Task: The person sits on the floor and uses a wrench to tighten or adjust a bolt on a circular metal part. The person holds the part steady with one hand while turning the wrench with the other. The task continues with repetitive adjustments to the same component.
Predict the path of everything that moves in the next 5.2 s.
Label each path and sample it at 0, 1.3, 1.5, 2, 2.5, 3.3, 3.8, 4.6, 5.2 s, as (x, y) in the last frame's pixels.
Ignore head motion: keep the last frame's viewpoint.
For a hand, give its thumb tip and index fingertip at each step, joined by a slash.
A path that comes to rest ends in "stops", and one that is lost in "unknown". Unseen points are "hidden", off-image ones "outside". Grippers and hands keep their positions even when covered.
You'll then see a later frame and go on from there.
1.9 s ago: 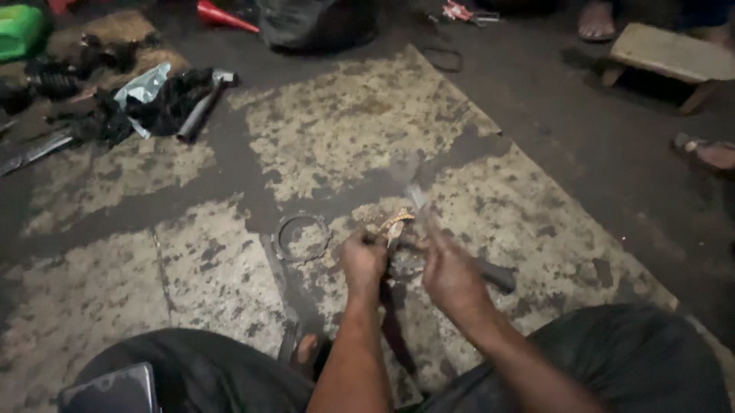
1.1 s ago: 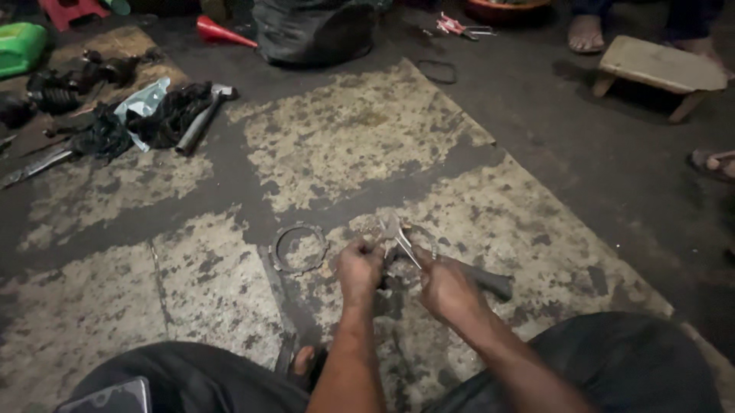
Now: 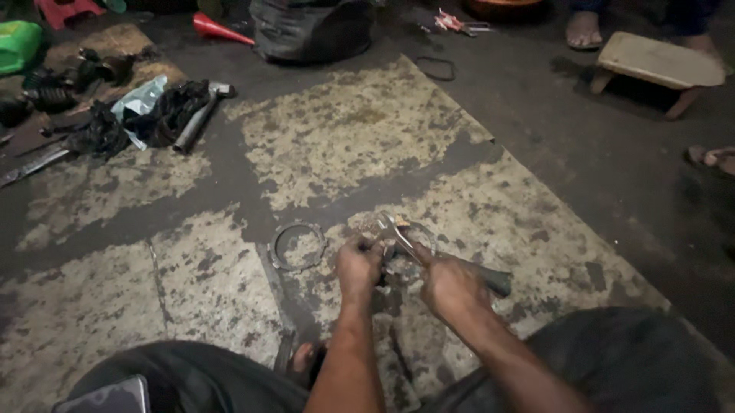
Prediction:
silver open-ended wrench: (405, 244) (408, 249) (412, 228) (453, 225) (440, 229) (434, 209) (434, 206) (431, 208) (413, 249)
left hand: (381, 245)/(374, 248) (378, 243)/(375, 246) (379, 247)/(376, 250) (377, 244)/(358, 253) (372, 245)/(364, 237) stops
right hand: (431, 277)/(418, 244) (422, 278)/(415, 249) (426, 247)/(421, 236) (452, 236)/(447, 213) (445, 262)/(449, 240) (447, 249)/(450, 215) (443, 253)/(449, 222) (441, 256)/(443, 227) (432, 274)/(422, 239)

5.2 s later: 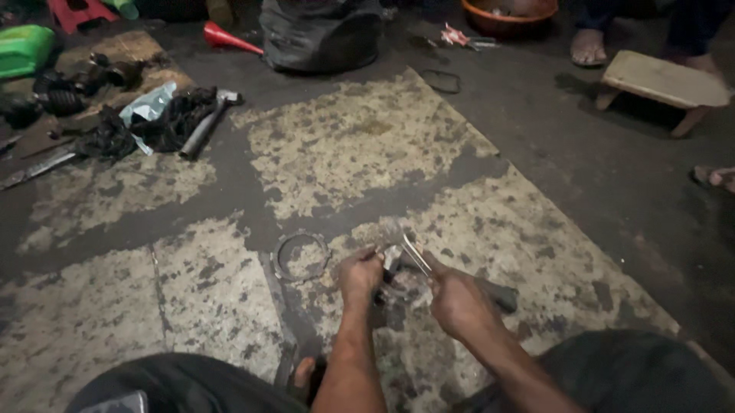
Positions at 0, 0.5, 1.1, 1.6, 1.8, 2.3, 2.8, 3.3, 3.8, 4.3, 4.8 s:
silver open-ended wrench: (418, 258) (431, 220) (416, 257) (422, 232) (421, 229) (410, 253) (428, 220) (428, 219) (416, 255) (415, 242) (413, 230)
right hand: (436, 284)/(426, 248) (448, 265)/(450, 231) (426, 271)/(421, 234) (441, 266)/(438, 229) (439, 268)/(434, 243) (428, 283)/(419, 242) (443, 267)/(442, 228) (439, 267)/(439, 229) (434, 284)/(421, 245) (435, 278)/(424, 234) (427, 271)/(429, 230)

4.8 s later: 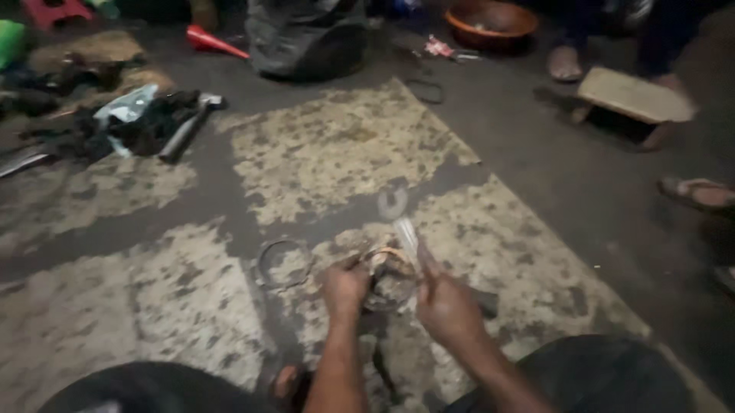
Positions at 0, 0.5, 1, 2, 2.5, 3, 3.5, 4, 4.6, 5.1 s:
silver open-ended wrench: (410, 243) (463, 241) (434, 261) (417, 279) (427, 253) (419, 249) (431, 227) (421, 247) (414, 246) (424, 257)
metal clutch ring with orange lining: (388, 278) (394, 279) stops
left hand: (364, 266)/(356, 259) (372, 265)/(363, 262) (370, 269)/(363, 274) (367, 260)/(359, 269) (374, 262)/(365, 273) (375, 264)/(362, 273) (370, 263)/(361, 273) (377, 263)/(362, 272) (373, 264)/(361, 272) (375, 266)/(366, 276)
right hand: (424, 285)/(426, 243) (461, 265)/(469, 240) (441, 281)/(441, 255) (426, 301)/(421, 269) (443, 285)/(440, 260) (445, 287)/(437, 285) (444, 279)/(445, 261) (431, 278)/(430, 254) (430, 281)/(428, 249) (443, 295)/(441, 271)

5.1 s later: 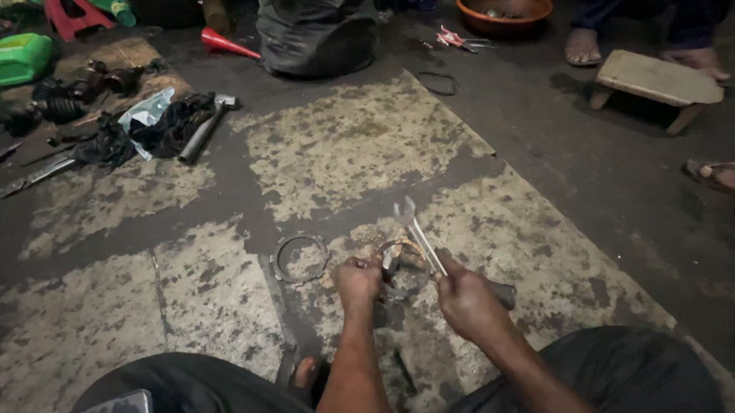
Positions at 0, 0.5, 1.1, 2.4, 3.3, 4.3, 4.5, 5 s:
silver open-ended wrench: (426, 247) (420, 236) (421, 228) (410, 257) (449, 237) (420, 239) (418, 234) (407, 249)
right hand: (445, 283)/(443, 260) (427, 263)/(426, 244) (442, 281)/(436, 239) (430, 285)/(419, 254) (448, 267)/(455, 239) (439, 279)/(435, 232) (438, 285)/(438, 245) (420, 284)/(414, 248)

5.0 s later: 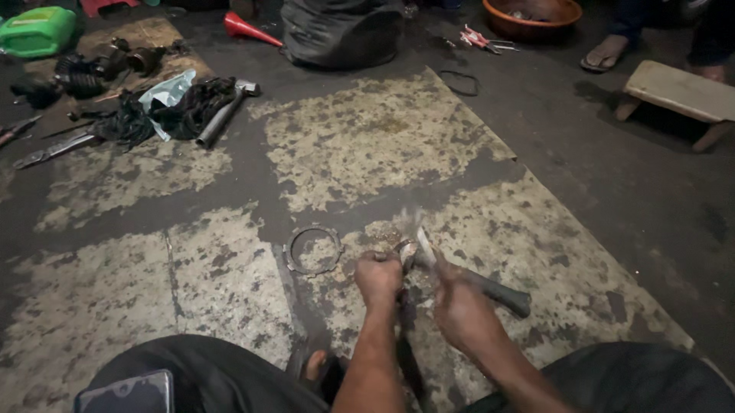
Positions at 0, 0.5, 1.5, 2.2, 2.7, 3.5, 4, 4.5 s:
silver open-ended wrench: (427, 248) (425, 254) (439, 232) (445, 232) (431, 265) (430, 260) (430, 247) (444, 226)
right hand: (439, 284)/(434, 247) (444, 288)/(436, 257) (448, 280)/(454, 240) (461, 282)/(463, 244) (446, 304)/(445, 265) (449, 297)/(446, 250) (451, 286)/(439, 248) (456, 276)/(459, 238)

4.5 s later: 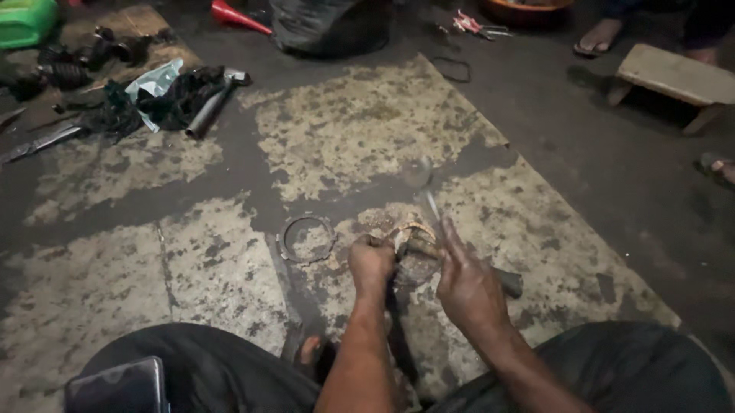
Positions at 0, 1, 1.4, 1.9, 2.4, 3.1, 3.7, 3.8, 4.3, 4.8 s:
silver open-ended wrench: (435, 211) (423, 253) (420, 256) (428, 246) (442, 215) (439, 219) (422, 242) (431, 217) (423, 243) (425, 230)
right hand: (447, 260)/(450, 223) (436, 274)/(430, 254) (435, 291)/(433, 250) (437, 283)/(445, 243) (447, 266)/(461, 233) (452, 274)/(455, 255) (438, 276)/(432, 243) (443, 271)/(444, 231) (438, 278)/(434, 255) (440, 258)/(434, 230)

